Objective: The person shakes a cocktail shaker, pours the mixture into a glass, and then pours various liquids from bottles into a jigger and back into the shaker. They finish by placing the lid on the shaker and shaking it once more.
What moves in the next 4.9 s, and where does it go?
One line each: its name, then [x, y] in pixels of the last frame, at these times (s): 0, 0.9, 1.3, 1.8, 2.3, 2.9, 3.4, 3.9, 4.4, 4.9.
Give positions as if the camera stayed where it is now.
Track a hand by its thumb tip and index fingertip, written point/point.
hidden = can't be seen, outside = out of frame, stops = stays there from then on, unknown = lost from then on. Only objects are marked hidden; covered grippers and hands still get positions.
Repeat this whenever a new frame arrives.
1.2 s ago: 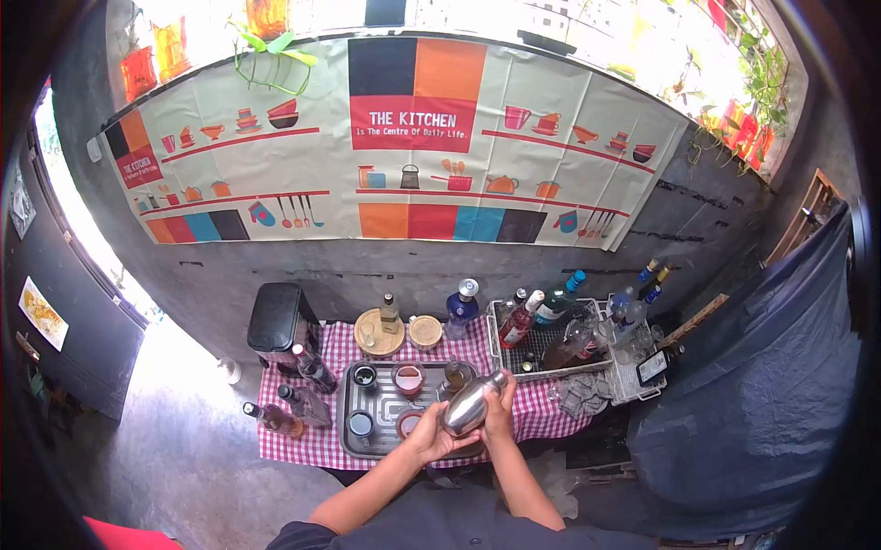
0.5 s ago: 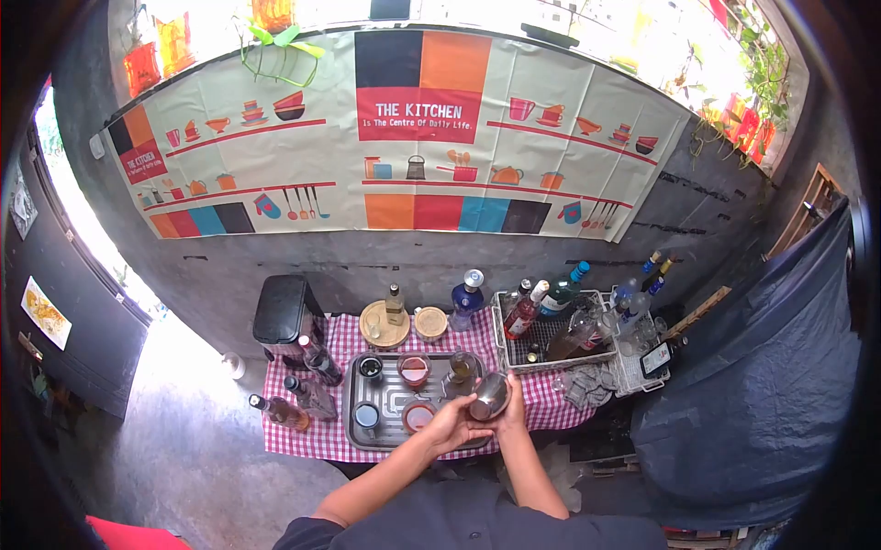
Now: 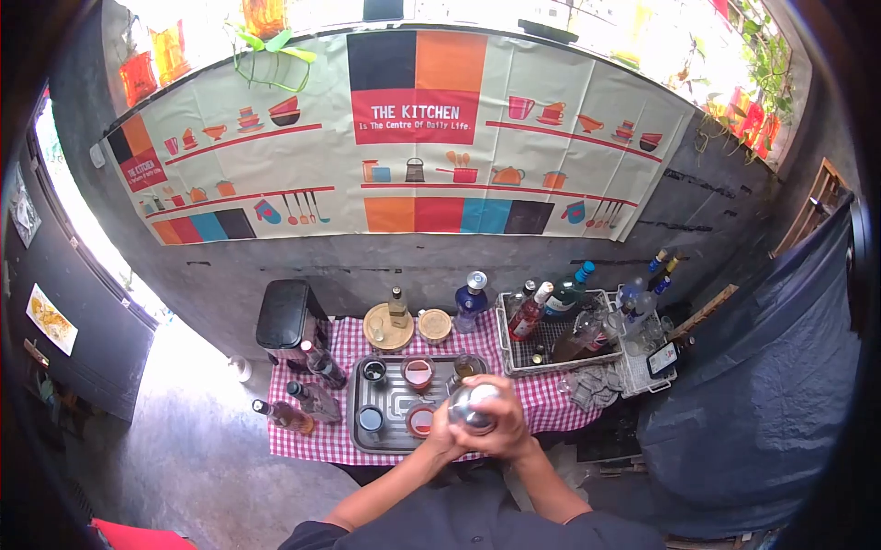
stainless steel cocktail shaker: [472, 408] [523, 389] [556, 379] [560, 375] [560, 379] [558, 394] [572, 390] [585, 387] [581, 363] [576, 392]
small steel shaker cap: [483, 396] [530, 376] [583, 363] [580, 356] [585, 358] hidden hidden hidden hidden hidden
left hand: [454, 392]/[476, 389] [524, 424]/[518, 388] [555, 406]/[538, 365] [564, 408]/[545, 356] [552, 419]/[542, 353] [541, 432]/[549, 369] [573, 421]/[551, 358] [583, 420]/[570, 355] [594, 389]/[565, 330] [577, 393]/[565, 368]
right hand: [452, 432]/[472, 400] [531, 402]/[530, 358] [579, 378]/[579, 352] [579, 372]/[574, 352] [583, 378]/[577, 352] [581, 389]/[572, 362] [591, 363]/[594, 355] [606, 365]/[604, 355] [594, 334]/[589, 326] [581, 362]/[588, 356]

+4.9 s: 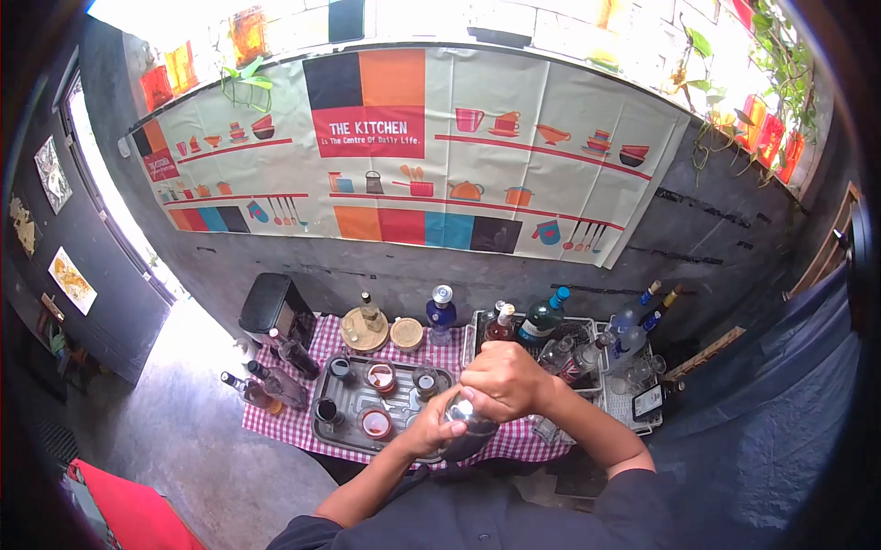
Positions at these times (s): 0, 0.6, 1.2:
stainless steel cocktail shaker: [467, 425] [450, 417] [422, 414]
small steel shaker cap: hidden [511, 358] [485, 420]
left hand: [465, 425]/[478, 397] [432, 430]/[463, 385] [417, 424]/[421, 387]
right hand: [467, 394]/[483, 390] [508, 357]/[491, 349] [490, 425]/[497, 414]

